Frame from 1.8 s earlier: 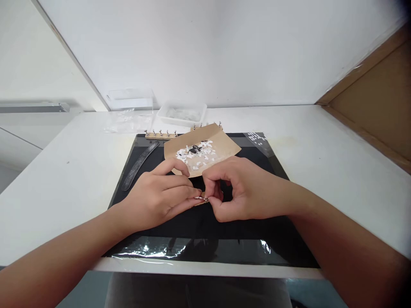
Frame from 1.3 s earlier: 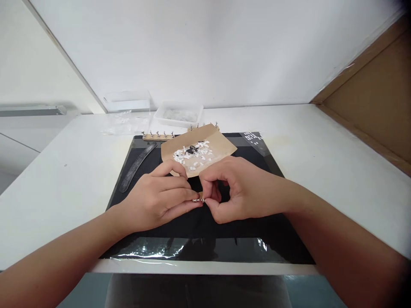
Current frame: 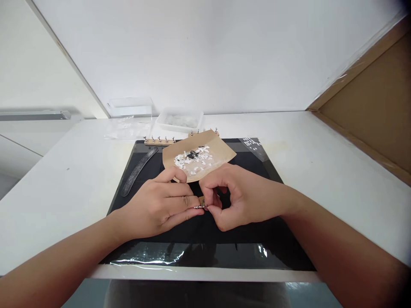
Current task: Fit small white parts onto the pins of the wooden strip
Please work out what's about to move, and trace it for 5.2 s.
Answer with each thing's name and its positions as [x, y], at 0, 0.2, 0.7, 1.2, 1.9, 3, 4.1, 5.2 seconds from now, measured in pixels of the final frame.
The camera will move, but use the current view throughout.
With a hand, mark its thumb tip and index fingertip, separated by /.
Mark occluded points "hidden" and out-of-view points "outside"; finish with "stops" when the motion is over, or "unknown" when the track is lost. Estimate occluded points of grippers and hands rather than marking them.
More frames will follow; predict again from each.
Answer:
small metal pin stand: [200, 207] [200, 208] [200, 207] [201, 208] [201, 212] [202, 211] [198, 198] [199, 195]
left hand: [201, 211]/[200, 211] [201, 212]/[200, 211] [202, 212]/[203, 213] [203, 212]/[204, 213] [200, 215]/[202, 212] [198, 215]/[200, 209] [195, 199]/[193, 200] [192, 194]/[194, 193]
right hand: [217, 219]/[215, 212] [217, 218]/[217, 212] [216, 218]/[218, 212] [218, 220]/[216, 214] [217, 221]/[220, 214] [217, 221]/[220, 214] [206, 208]/[204, 200] [201, 191]/[208, 196]

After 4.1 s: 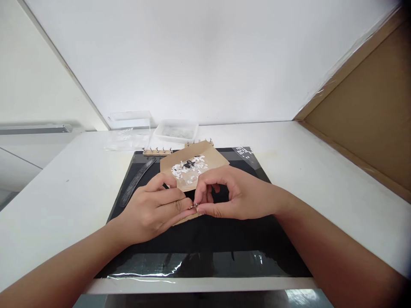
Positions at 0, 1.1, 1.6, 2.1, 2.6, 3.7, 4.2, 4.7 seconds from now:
small metal pin stand: [193, 206] [194, 203] [189, 195] [181, 180] [181, 184] [187, 190] [189, 194] [196, 204]
left hand: [191, 207]/[190, 209] [188, 203]/[190, 202] [186, 196]/[192, 193] [179, 183]/[184, 178] [180, 185]/[185, 181] [187, 194]/[191, 191] [191, 199]/[193, 197] [192, 209]/[191, 188]
right hand: [200, 216]/[199, 209] [196, 200]/[203, 204] [209, 163]/[213, 184] [205, 162]/[204, 170] [201, 166]/[206, 168] [193, 191]/[187, 185] [192, 196]/[188, 193] [196, 206]/[196, 201]

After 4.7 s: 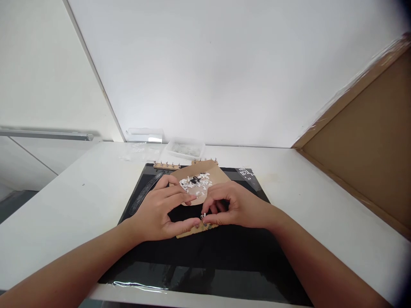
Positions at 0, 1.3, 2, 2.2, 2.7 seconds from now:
left hand: [199, 221]/[200, 201] [184, 193]/[196, 185] [174, 193]/[192, 174] [179, 197]/[194, 176] [182, 209]/[195, 202]
right hand: [204, 219]/[203, 214] [210, 231]/[206, 226] [209, 229]/[208, 224] [210, 227]/[209, 222] [212, 225]/[211, 221]

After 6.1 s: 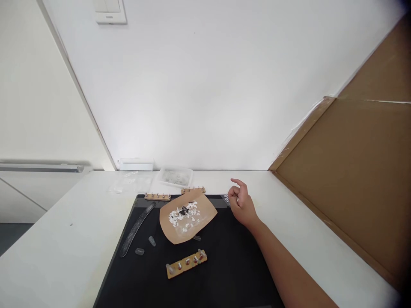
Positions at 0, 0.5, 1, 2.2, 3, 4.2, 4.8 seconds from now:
clear sheet of white adhesive tabs: [227, 199] [227, 199] [233, 200] [231, 196] [195, 248] [190, 234] [191, 231]
right hand: [233, 196]/[232, 181] [230, 193]/[229, 185] [227, 203]/[233, 192] [230, 197]/[233, 196] [194, 261]/[205, 237] [192, 232]/[196, 237] [193, 228]/[201, 233]

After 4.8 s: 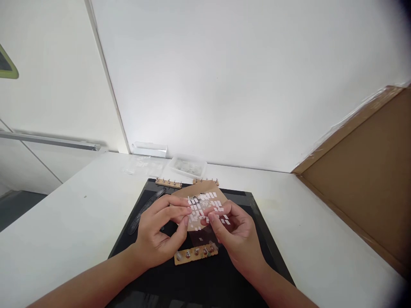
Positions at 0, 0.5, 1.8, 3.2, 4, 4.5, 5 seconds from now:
clear sheet of white adhesive tabs: [207, 216] [202, 217] [204, 219] [206, 218] [221, 221] [246, 224] [243, 218]
small white adhesive tab: hidden hidden hidden hidden [193, 208] [202, 222] [207, 237]
left hand: [184, 217]/[193, 212] [196, 219]/[200, 208] [191, 222]/[197, 211] [194, 221]/[200, 217] [189, 210]/[191, 211] [200, 225]/[201, 224] [204, 237]/[208, 233]
right hand: [209, 213]/[217, 221] [206, 220]/[216, 228] [207, 225]/[215, 229] [209, 226]/[221, 232] [223, 220]/[228, 221] [242, 215]/[238, 207] [214, 240]/[207, 234]

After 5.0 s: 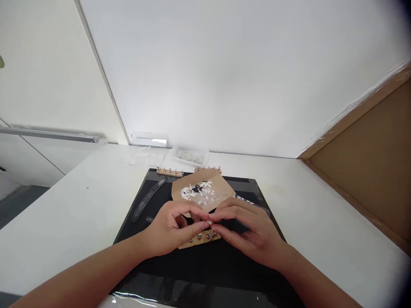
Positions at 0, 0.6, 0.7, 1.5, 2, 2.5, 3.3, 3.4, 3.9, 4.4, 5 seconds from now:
left hand: [207, 223]/[211, 219] [210, 225]/[209, 220] [210, 225]/[209, 220] [209, 240]/[209, 229] [208, 235]/[207, 226] [206, 235]/[207, 226] [206, 238]/[206, 225] [208, 239]/[206, 226] [207, 233]/[206, 225] stops
right hand: [217, 226]/[210, 220] [216, 228]/[213, 225] [217, 227]/[214, 226] [216, 231]/[217, 234] [214, 232]/[214, 235] [215, 233]/[213, 236] [213, 237]/[213, 234] [213, 236]/[213, 233] [212, 232]/[213, 234] stops

